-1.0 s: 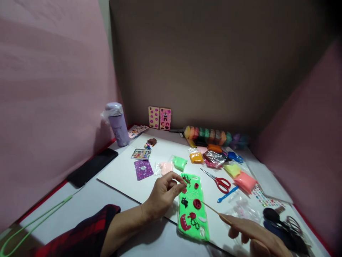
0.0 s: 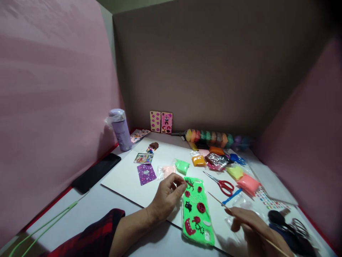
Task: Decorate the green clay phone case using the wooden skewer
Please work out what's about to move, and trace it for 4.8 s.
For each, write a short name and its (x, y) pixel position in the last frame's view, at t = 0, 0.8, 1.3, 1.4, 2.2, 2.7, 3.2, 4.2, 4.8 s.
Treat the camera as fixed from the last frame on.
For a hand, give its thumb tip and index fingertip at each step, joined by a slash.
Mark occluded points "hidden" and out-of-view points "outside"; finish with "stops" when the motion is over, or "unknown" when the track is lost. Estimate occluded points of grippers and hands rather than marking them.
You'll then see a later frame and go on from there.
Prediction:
wooden skewer: hidden (304, 234) (313, 235) (309, 229) (271, 203) (259, 192) (254, 186) (243, 177) (242, 176)
left hand: (186, 185)/(185, 186) (182, 175)/(180, 179) (183, 177)/(182, 179) (183, 178)/(182, 179) (184, 169)/(186, 169) (186, 173)/(187, 172) stops

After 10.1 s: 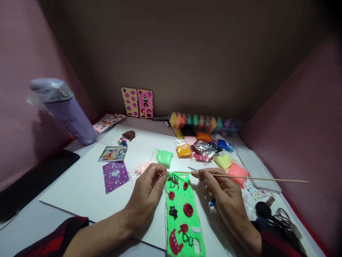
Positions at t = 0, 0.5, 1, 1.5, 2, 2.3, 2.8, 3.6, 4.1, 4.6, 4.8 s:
wooden skewer: (239, 177) (244, 177) (245, 173) (235, 169) stops
green clay phone case: (182, 212) (182, 212) (178, 217) stops

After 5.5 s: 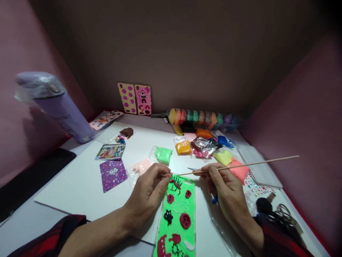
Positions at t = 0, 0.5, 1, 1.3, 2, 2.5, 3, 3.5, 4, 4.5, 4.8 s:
wooden skewer: (237, 166) (237, 166) (237, 166) (237, 166) (237, 166) (238, 166) (238, 166) (238, 166) (238, 166) (238, 166) (247, 167)

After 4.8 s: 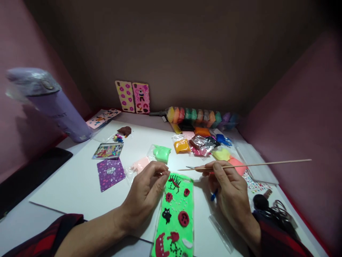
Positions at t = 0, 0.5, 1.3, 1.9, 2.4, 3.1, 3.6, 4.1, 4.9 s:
wooden skewer: (244, 165) (253, 173) (268, 190) (267, 198) (265, 212) (223, 222) (226, 219) (242, 213) (266, 206)
right hand: (214, 164)/(207, 167) (220, 170)/(211, 172) (217, 181)/(207, 182) (217, 188)/(208, 185) (212, 195)/(203, 189) (210, 223)/(197, 205) (211, 211)/(201, 201) (216, 198)/(208, 189) (223, 192)/(211, 189)

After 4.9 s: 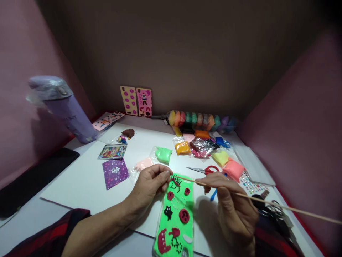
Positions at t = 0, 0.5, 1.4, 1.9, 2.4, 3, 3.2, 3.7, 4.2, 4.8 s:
wooden skewer: (258, 200) (255, 172) (253, 175) (250, 171) (249, 172) (249, 173) (248, 172) (249, 173) (251, 175) (251, 175)
left hand: (172, 171)/(172, 176) (170, 168)/(169, 175) (167, 168)/(167, 173) (167, 170)/(169, 171) (166, 169)/(169, 171) (168, 177)/(171, 179) (168, 179)/(169, 182) (166, 180)/(167, 185) stops
right hand: (220, 189)/(210, 185) (215, 173)/(205, 176) (209, 173)/(200, 175) (209, 171)/(200, 173) (207, 171)/(198, 172) (206, 171)/(197, 173) stops

